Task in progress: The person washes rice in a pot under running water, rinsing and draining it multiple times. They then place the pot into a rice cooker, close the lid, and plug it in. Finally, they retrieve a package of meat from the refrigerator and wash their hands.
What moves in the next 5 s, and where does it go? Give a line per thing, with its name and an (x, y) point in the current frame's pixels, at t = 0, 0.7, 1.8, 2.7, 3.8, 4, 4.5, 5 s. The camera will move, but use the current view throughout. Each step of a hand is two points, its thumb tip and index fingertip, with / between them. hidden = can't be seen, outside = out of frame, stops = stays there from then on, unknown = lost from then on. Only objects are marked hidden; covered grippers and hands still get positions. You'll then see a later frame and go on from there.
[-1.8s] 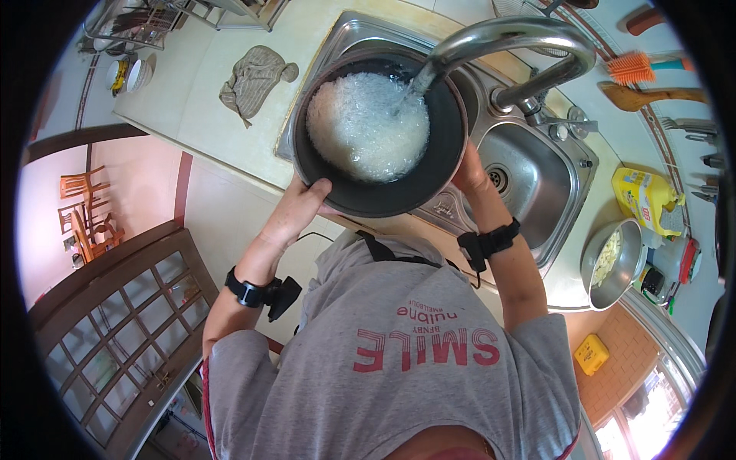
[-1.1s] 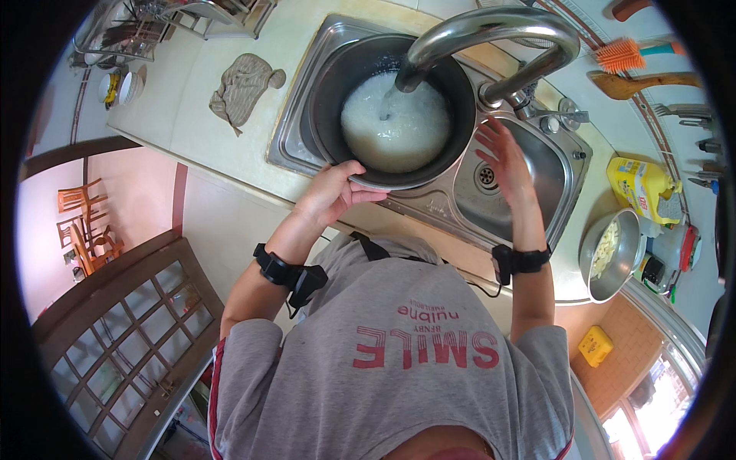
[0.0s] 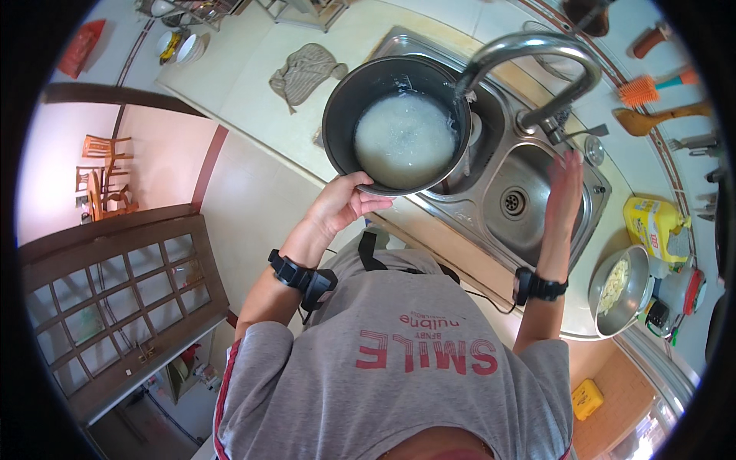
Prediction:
rice cooker inner pot: (396, 125) (210, 125) (203, 138) (199, 214) (166, 205) (153, 191) (122, 176) (103, 159)
gray-brown dishcloth: (306, 72) (315, 66) hidden (268, 109) (313, 52) hidden hidden hidden
left hand: (369, 175)/(377, 178) (201, 176)/(209, 173) (175, 194)/(188, 192) (200, 256)/(205, 252) (173, 228)/(179, 221) (158, 214)/(164, 208) (131, 193)/(136, 190) (106, 176)/(106, 175)
right hand: (570, 162)/(570, 151) (315, 80)/(319, 62) (220, 138)/(216, 134) (274, 124)/(269, 109) (290, 56)/(290, 38) (184, 119)/(183, 114) (117, 155)/(118, 150) (103, 142)/(104, 137)

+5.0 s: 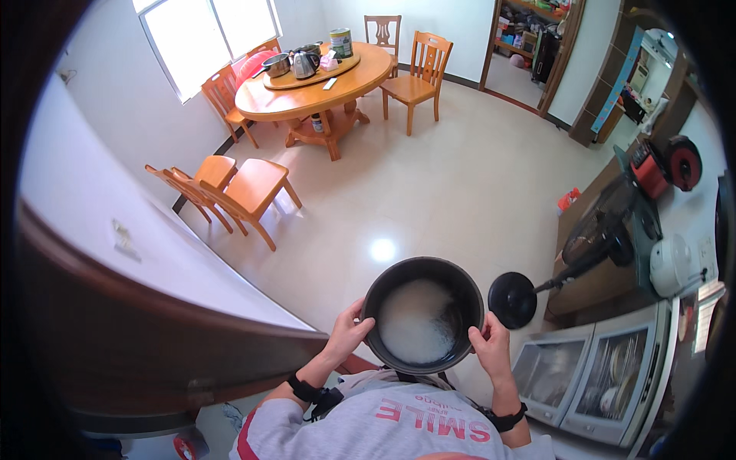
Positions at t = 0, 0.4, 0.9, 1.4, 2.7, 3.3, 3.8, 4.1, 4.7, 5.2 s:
rice cooker inner pot: (422, 315) (439, 187) (492, 106) (585, 92) (652, 155) (650, 157) hidden hidden hidden hidden
red and black cooker lid: (683, 162) (683, 162) (683, 162) (683, 162) (683, 162) (687, 240) (653, 155) stops
left hand: (373, 322)/(377, 298) (399, 197)/(393, 180) (465, 95)/(467, 88) (567, 74)/(573, 76) (654, 155)/(659, 160) (659, 155)/(668, 157) (646, 125)/(652, 124) (640, 129)/(645, 131) (644, 134)/(649, 137) (643, 128)/(647, 133)
right hand: (471, 327)/(482, 335) (478, 195)/(488, 200) (515, 124)/(521, 133) (599, 108)/(600, 115) (650, 155)/(649, 159) (680, 216)/(681, 226) (659, 147)/(665, 148) (653, 145)/(658, 147) (654, 140)/(654, 148) (675, 226)/(674, 232)

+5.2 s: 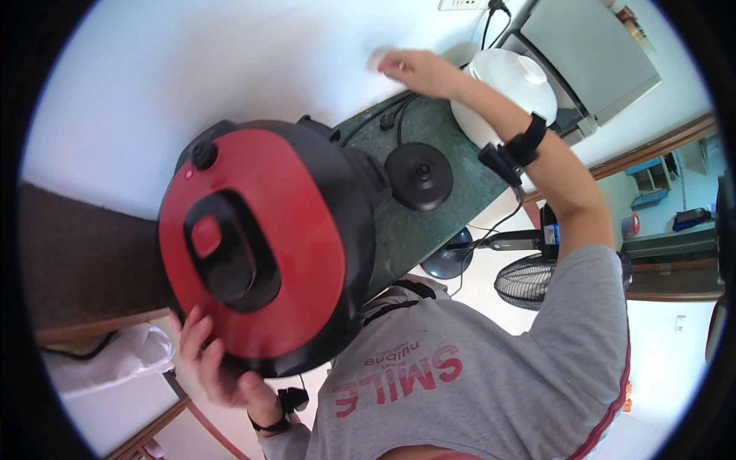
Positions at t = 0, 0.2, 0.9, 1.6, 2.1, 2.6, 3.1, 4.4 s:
black power plug with cord: (388, 120) (387, 120) outside (479, 8) (475, 7) (481, 8) (473, 5) (479, 10)
left hand: (254, 377)/(214, 332) (216, 365)/(187, 328) (208, 362)/(195, 325) (211, 355)/(205, 317) (213, 363)/(204, 328) (213, 383)/(203, 343) (213, 371)/(198, 336) (307, 348)/(258, 294)
right hand: (384, 72)/(380, 69) (397, 115)/(388, 110) (460, 10)/(443, 4) (483, 14)/(463, 14) (481, 10)/(474, 22) (487, 8)/(480, 19) (477, 4)/(469, 14) (371, 302)/(353, 265)

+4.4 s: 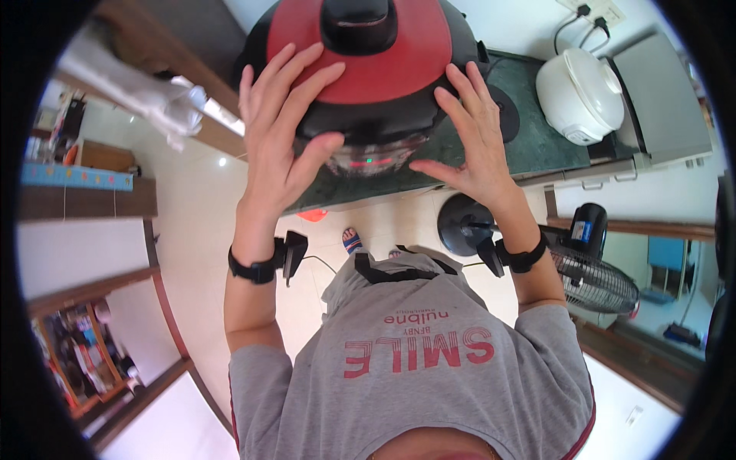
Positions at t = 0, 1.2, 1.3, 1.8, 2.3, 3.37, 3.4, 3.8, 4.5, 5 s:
left hand: (352, 137)/(336, 70) (340, 368)/(341, 366) (343, 371)/(344, 369) (286, 320)/(288, 313) (203, 340)/(202, 319) (169, 323)/(167, 321) (169, 325)/(167, 323) (163, 340)/(162, 338) (116, 331)/(118, 328) (99, 340)/(102, 336)
right hand: (417, 159)/(433, 89) (417, 135)/(437, 73) (418, 137)/(438, 73) (423, 134)/(440, 66) (433, 115)/(451, 57) (335, 244)/(340, 230) (309, 243)/(313, 230) (133, 363)/(130, 363) (107, 369)/(108, 367) (96, 371)/(96, 371)

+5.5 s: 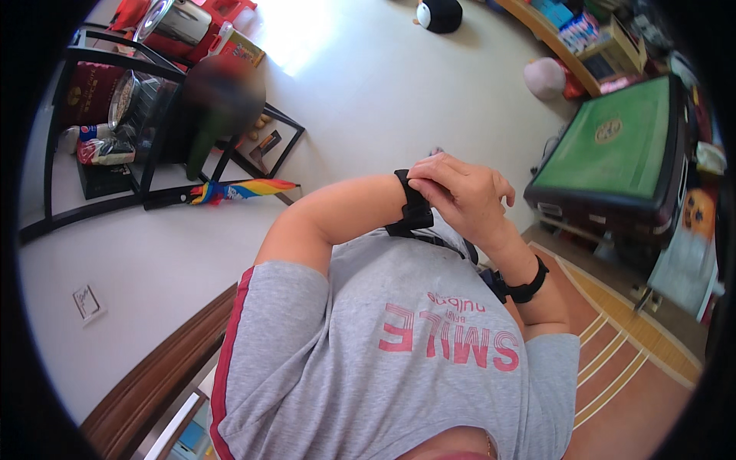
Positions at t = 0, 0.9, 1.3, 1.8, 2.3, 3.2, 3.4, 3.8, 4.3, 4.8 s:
left hand: (498, 200)/(500, 196) outside outside unknown
right hand: (417, 187)/(416, 177) outside outside unknown

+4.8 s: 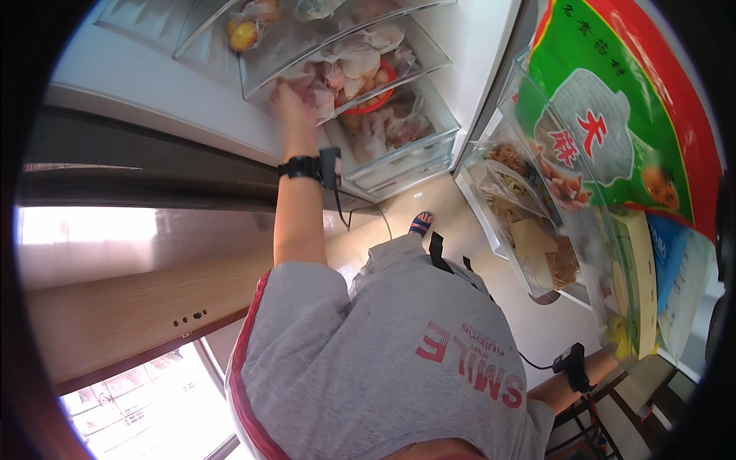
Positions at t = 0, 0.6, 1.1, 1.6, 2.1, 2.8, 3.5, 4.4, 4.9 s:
right steel refrigerator door: hidden hidden hidden hidden hidden hidden hidden (593, 201) (542, 176)
plastic bags of meat: (336, 76) (336, 76) (336, 76) (329, 81) (335, 80) (329, 82) (356, 169) (346, 272) (392, 308)
left hand: (288, 76)/(293, 75) (314, 452)/outside (375, 134)/(391, 115) (272, 69)/(278, 69) (321, 57)/(318, 67) (282, 68)/(282, 78) (305, 139)/(310, 165) (316, 248)/(317, 272) (401, 291)/(389, 309)

